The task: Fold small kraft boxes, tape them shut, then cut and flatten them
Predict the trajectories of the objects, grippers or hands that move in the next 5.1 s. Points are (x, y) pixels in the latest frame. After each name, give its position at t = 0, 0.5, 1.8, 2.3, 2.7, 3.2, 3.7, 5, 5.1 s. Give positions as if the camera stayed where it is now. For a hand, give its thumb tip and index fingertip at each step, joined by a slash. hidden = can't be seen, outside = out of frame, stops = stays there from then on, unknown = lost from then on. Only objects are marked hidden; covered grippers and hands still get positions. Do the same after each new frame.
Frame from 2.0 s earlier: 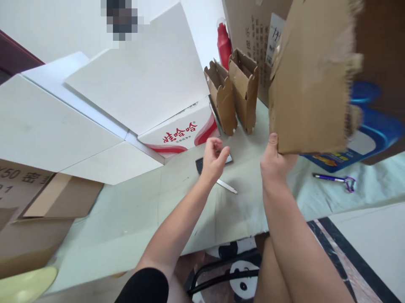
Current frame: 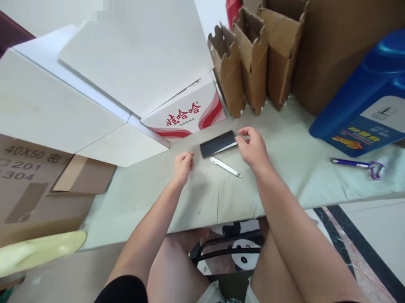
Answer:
small kraft box with torn seam: (85, 175) (85, 175) (86, 180) (91, 187) (96, 194) (190, 190) (192, 210) (193, 212) (193, 213)
left hand: (195, 151)/(188, 163) (152, 206)/(147, 220) (71, 196)/(65, 196) unknown
right hand: (237, 138)/(237, 134) (202, 191)/(201, 186) (159, 227)/(160, 220) (155, 229)/(157, 220) (164, 230)/(164, 221) (212, 203)/(216, 181) (194, 244)/(205, 223) (200, 243)/(196, 232) (202, 246)/(200, 236)

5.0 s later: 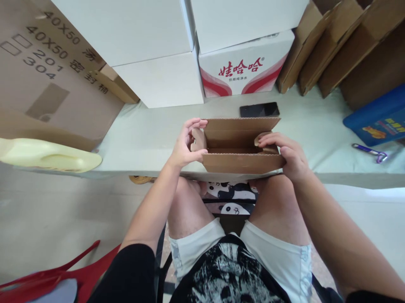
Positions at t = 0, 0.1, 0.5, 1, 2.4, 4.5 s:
left hand: (208, 155)/(201, 121) (202, 146)/(204, 122) (215, 140)/(215, 129) (210, 139)/(204, 128) (214, 142)/(215, 135) (205, 129)/(206, 135)
right hand: (280, 146)/(260, 149) (278, 151)/(259, 155) (276, 156)/(256, 158) (262, 146)/(257, 146) (254, 176)/(264, 154) (264, 137)/(266, 133)

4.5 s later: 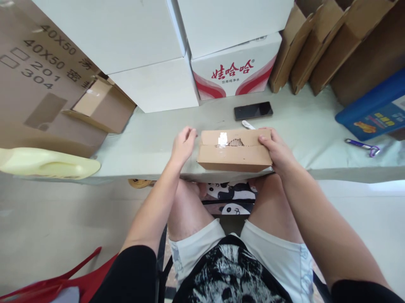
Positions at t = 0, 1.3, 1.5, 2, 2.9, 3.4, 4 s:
white utility knife: (248, 125) (287, 100) (271, 116) (244, 136) (248, 138) stops
left hand: (200, 131)/(201, 137) (222, 150)/(225, 132) stops
right hand: (257, 136)/(259, 132) (276, 112)/(281, 117) (253, 121)/(259, 125) (233, 128)/(235, 139) (233, 137)/(233, 141) stops

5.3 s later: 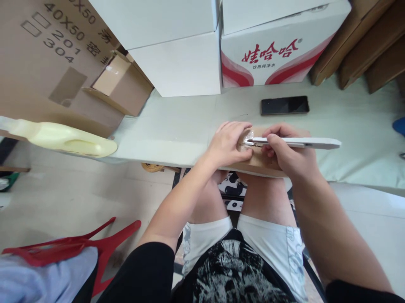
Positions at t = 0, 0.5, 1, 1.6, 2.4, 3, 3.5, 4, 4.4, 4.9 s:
small kraft box with torn seam: (256, 157) (255, 157) (255, 155) (256, 155) (258, 153) (261, 153) (268, 150) (268, 149) (265, 151) (266, 153)
white utility knife: (294, 142) (288, 140) (282, 140) (283, 141) (287, 140) (346, 146) (328, 144) (314, 137) stops
left hand: (246, 149)/(252, 128) (247, 149)/(253, 128) (247, 149)/(252, 128) (248, 149)/(252, 130) (247, 149)/(252, 130) (246, 148)/(251, 128) (245, 145)/(250, 130) (242, 140)/(246, 130) (230, 145)/(231, 138) (253, 144)/(238, 148)
right hand: (263, 136)/(264, 141) (259, 137)/(261, 141) (256, 141)/(259, 144) (259, 142)/(262, 145) (262, 141)/(266, 146) (307, 140)/(314, 138) (325, 152)/(320, 152) (304, 158)/(304, 154) (300, 163)/(298, 143) (285, 171)/(278, 161)

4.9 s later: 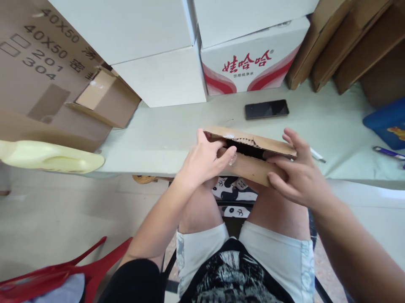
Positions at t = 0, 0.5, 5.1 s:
small kraft box with torn seam: (250, 157) (254, 166) (286, 175)
left hand: (236, 149)/(224, 153) (224, 174)/(217, 169) (214, 136)/(212, 128)
right hand: (270, 173)/(263, 164) (275, 181)/(270, 171) (277, 204)/(276, 187)

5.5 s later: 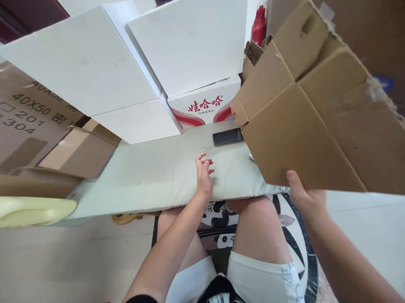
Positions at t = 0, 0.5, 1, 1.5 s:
small kraft box with torn seam: (316, 118) (305, 102) (281, 98) (259, 80)
left hand: (207, 161)/(205, 156) (226, 148)/(225, 145) (227, 150)/(226, 146) (249, 124)/(247, 125)
right hand: (284, 171)/(286, 160) (286, 142)/(284, 139) (266, 136)/(262, 138) (255, 112)/(254, 113)

